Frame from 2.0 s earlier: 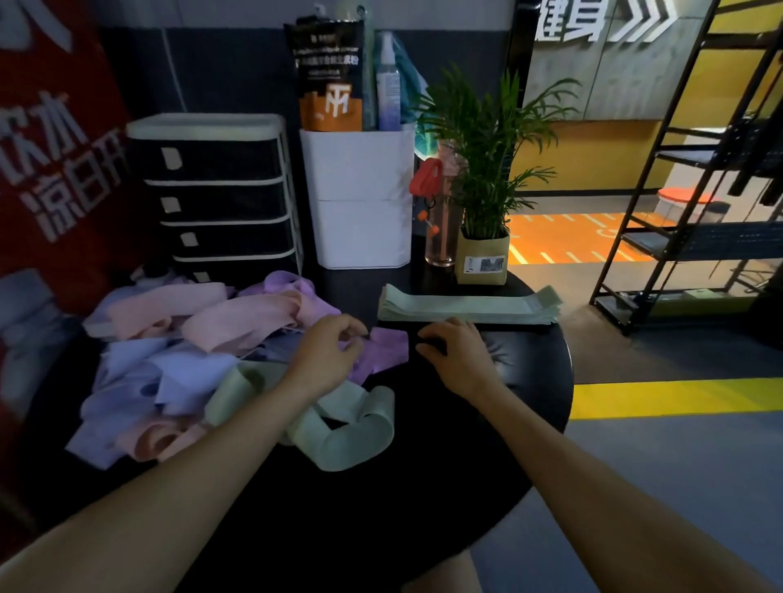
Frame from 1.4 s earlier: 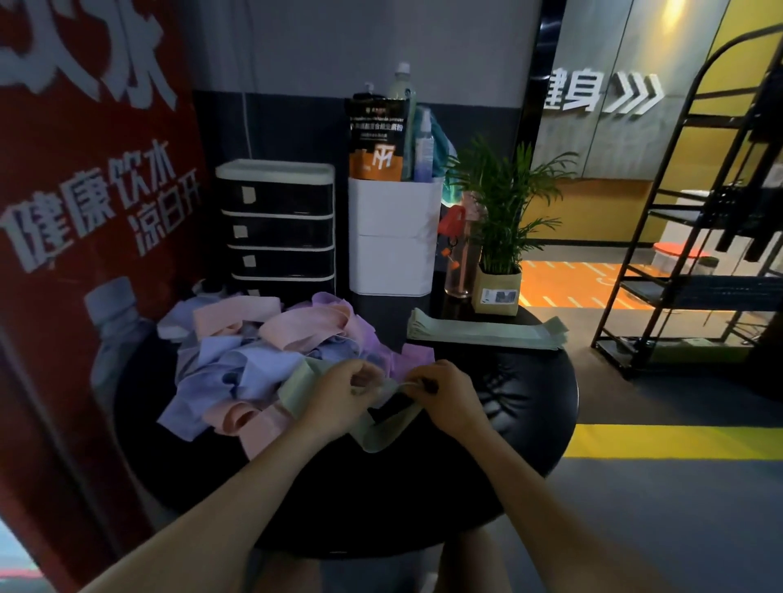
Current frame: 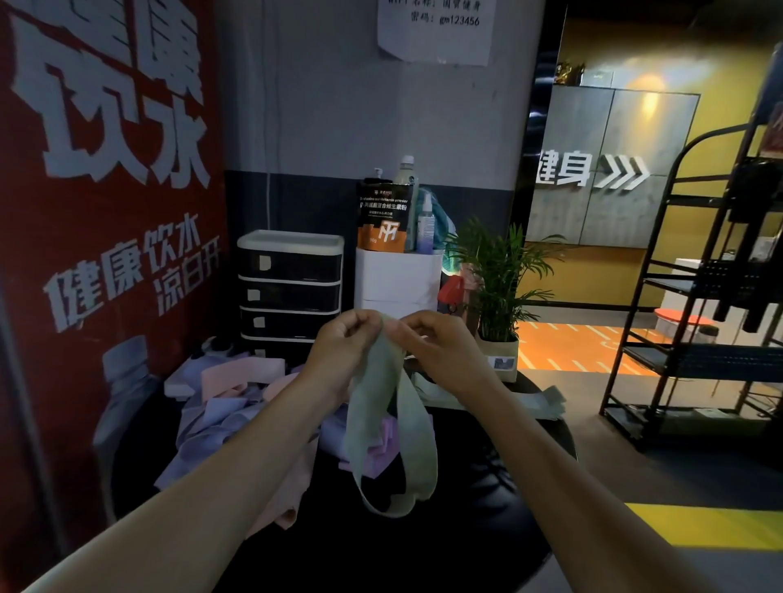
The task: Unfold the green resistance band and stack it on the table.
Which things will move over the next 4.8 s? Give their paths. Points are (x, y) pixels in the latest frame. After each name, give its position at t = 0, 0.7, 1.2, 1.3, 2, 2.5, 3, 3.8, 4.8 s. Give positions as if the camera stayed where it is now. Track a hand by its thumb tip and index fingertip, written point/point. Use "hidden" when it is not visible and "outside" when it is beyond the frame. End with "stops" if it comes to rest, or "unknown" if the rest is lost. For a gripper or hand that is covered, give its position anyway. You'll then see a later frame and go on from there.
green resistance band: (389, 410) (409, 361) (415, 382) (417, 394) (432, 397) (419, 368) (422, 379) (476, 382) (485, 392)
left hand: (379, 319)/(388, 324) (352, 401)/(347, 406) (368, 382)/(354, 405) (365, 387)/(358, 402) (428, 330)/(427, 336) (388, 305)/(395, 302) (360, 319)/(363, 312) (400, 359)/(405, 357) (416, 381)/(416, 378)
right hand: (385, 321)/(391, 340) (474, 307)/(471, 310) (508, 335)/(505, 336) (507, 336)/(504, 338) (430, 330)/(416, 341) (416, 384)/(420, 377) (489, 435)/(496, 430) (549, 389)/(551, 388) (556, 390)/(556, 386)

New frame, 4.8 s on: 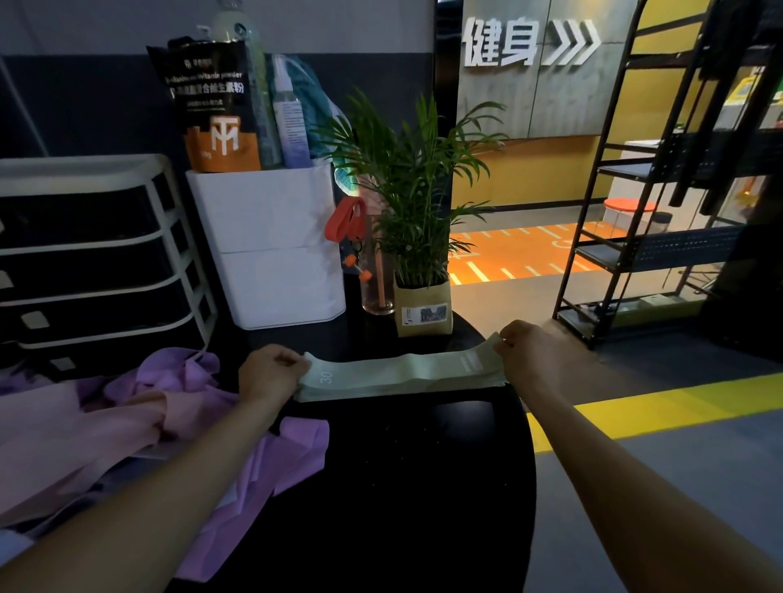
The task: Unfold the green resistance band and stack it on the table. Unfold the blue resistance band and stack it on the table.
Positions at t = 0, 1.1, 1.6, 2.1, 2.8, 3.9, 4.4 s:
green resistance band: (401, 369) (395, 371) (383, 377) (392, 381) stops
pile of blue, pink and purple bands: (122, 446) (122, 446) (122, 446) (61, 497) (60, 507) (43, 450) (42, 507)
left hand: (307, 364)/(303, 362) (300, 369)/(300, 360) (282, 357)/(287, 348) (62, 424)/(90, 397) outside outside outside
right hand: (501, 342)/(502, 336) (418, 383)/(416, 374) (398, 389)/(393, 368) (183, 441)/(190, 414) outside/(8, 496) (72, 323)/(44, 351) outside

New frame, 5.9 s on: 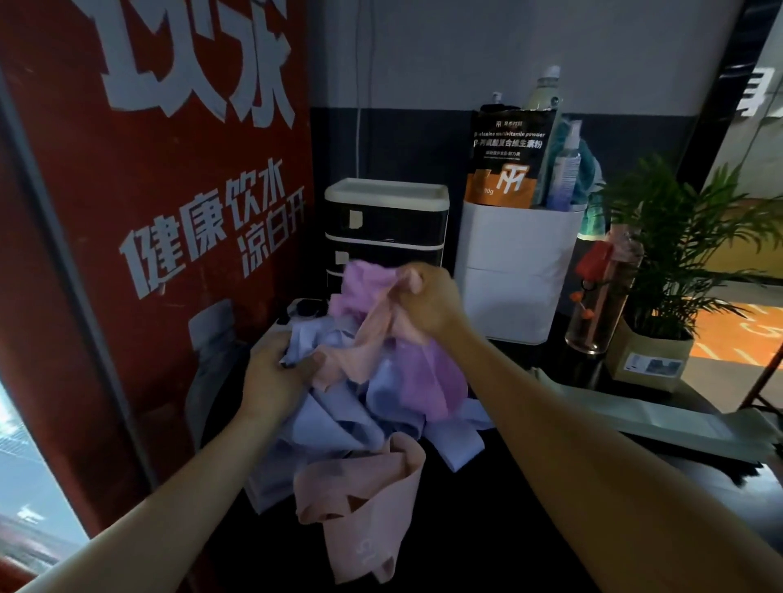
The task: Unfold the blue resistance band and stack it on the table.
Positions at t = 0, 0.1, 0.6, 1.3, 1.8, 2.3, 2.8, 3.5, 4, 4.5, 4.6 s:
blue resistance band: hidden hidden hidden (397, 392) (434, 299) (501, 296) (518, 296) (487, 344) (511, 361) (521, 381) (528, 380)
pile of blue, pink and purple bands: (367, 379) (370, 384) (384, 396) (361, 441) (371, 420) (395, 423) (419, 439) (419, 439) (368, 406) (384, 440) (380, 434)
pink resistance band: (373, 336) (377, 351) (413, 420) (445, 508) stops
left hand: (320, 353)/(318, 347) (321, 350)/(319, 346) (391, 394)/(366, 390) (384, 410)/(356, 386) (358, 338)/(336, 360) (395, 346)/(365, 328) (429, 296)/(427, 314) (466, 228)/(493, 230) (463, 437)/(459, 412) (395, 245)/(413, 266) (372, 250)/(387, 271)
right hand: (397, 289)/(391, 281) (400, 334)/(405, 328) (442, 420)/(444, 399) (410, 392)/(414, 382) (453, 228)/(439, 230) (529, 211)/(522, 213) (573, 269)/(562, 265) (491, 243)/(494, 229) (549, 243)/(554, 261) (599, 301)/(603, 313) (611, 304)/(623, 320)

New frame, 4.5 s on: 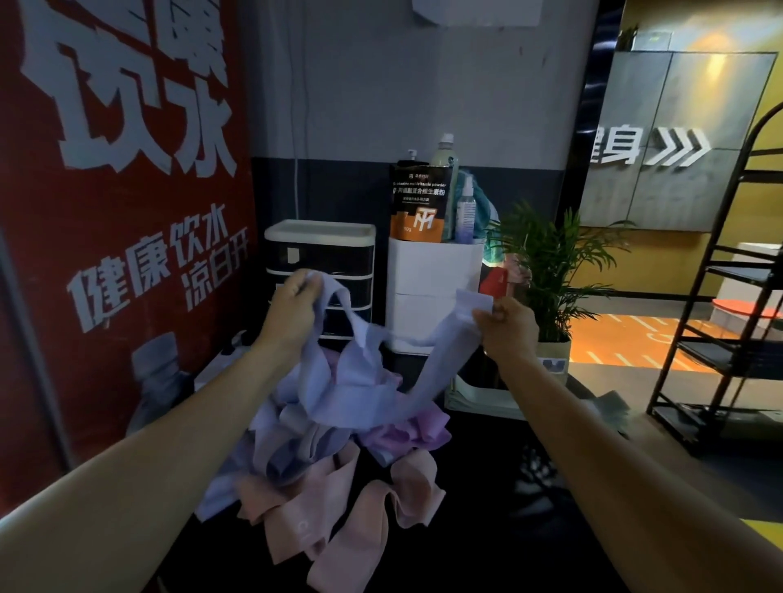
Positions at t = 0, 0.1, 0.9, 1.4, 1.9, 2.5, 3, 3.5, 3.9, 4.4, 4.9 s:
blue resistance band: (428, 379) (434, 378) (453, 346) (483, 332) (565, 406) (598, 372) (599, 410) (579, 443) (570, 438) (554, 438) (555, 439)
pile of blue, pink and purple bands: (306, 422) (305, 421) (330, 417) stops
left hand: (318, 275)/(332, 290) (300, 280)/(313, 296) (413, 314)/(402, 297) (488, 273)/(491, 273) (467, 434)/(481, 433) (586, 378)/(577, 338) (491, 438)/(496, 436) (469, 414)/(454, 398) (452, 413)/(443, 405) (455, 443)/(456, 431) (421, 411)/(431, 403)
right hand: (480, 311)/(482, 320) (489, 313)/(495, 324) (480, 275)/(487, 288) (528, 228)/(525, 245) (639, 314)/(640, 317) (601, 307)/(607, 313) (685, 372)/(687, 375) (644, 464)/(646, 469) (649, 465)/(645, 468) (585, 465)/(578, 454) (514, 440)/(509, 424)

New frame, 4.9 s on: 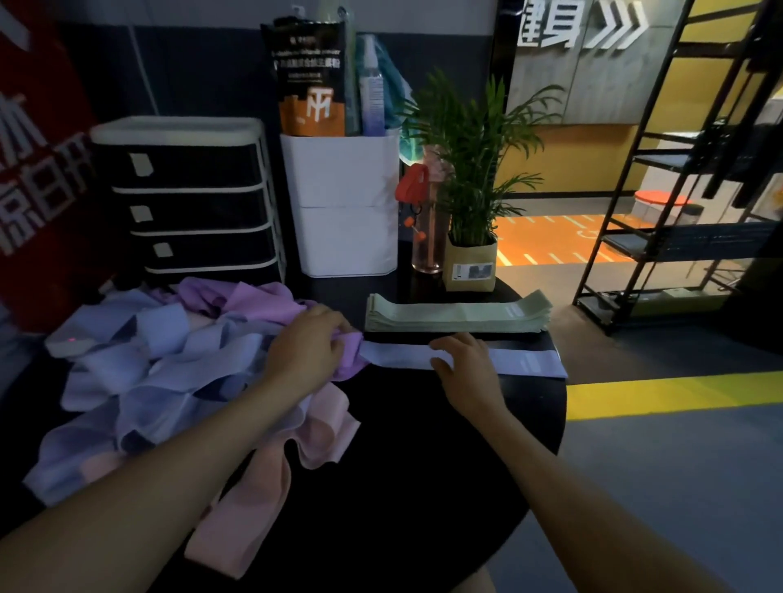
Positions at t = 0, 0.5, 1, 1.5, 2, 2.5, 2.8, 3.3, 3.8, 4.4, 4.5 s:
blue resistance band: (459, 358) (339, 437) stops
blue resistance band: (196, 397) (267, 418) (247, 327) (265, 294) (235, 308) (220, 298) (195, 274) (202, 233) (226, 311) (318, 250) (329, 248)
pile of blue, pink and purple bands: (184, 367) (184, 367) (130, 381) (36, 388) outside stops
left hand: (331, 340)/(344, 329) (268, 380)/(280, 364) (207, 358)/(218, 351) (261, 321)/(249, 294) (248, 246)/(233, 229) (215, 222)/(197, 217) (197, 243)/(195, 252) (87, 173)/(143, 201) (196, 181)/(220, 162) (256, 323)/(261, 314) (226, 316)/(227, 326)
right hand: (436, 355)/(432, 338) (296, 412)/(312, 400) (306, 294)/(304, 305) (285, 225)/(274, 223) (232, 196)/(216, 196) (201, 205)/(177, 208) (274, 188)/(254, 180) (297, 199)/(271, 213) (195, 171)/(214, 160) (379, 127)/(369, 149) (422, 139)/(407, 153)

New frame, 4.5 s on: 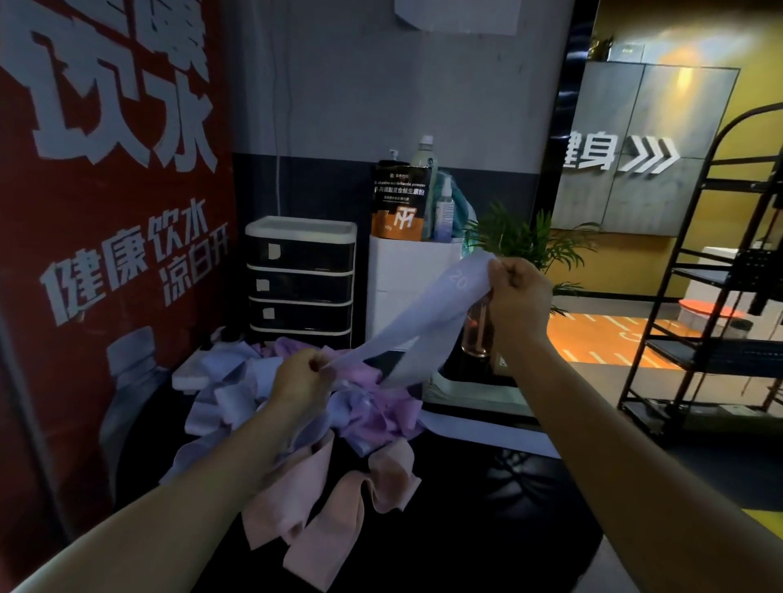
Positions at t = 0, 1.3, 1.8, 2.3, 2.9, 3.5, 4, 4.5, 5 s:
blue resistance band: (416, 328) (492, 338) (492, 362) (461, 376) (490, 410) (501, 436) stops
left hand: (325, 372)/(327, 379) (482, 266)/(466, 234) (487, 281)/(485, 265) (416, 314)/(413, 306) (415, 379)/(415, 379) (421, 412)/(416, 405) (429, 419)/(418, 401) (446, 429)/(425, 397) (451, 433)/(448, 411)
right hand: (494, 261)/(482, 269) (495, 229)/(487, 229) (484, 335)/(493, 338) (497, 415)/(524, 417) (582, 428)/(575, 416) (596, 449)/(590, 443) (520, 442)/(520, 430) (530, 443)/(525, 448) (570, 446)/(563, 439)

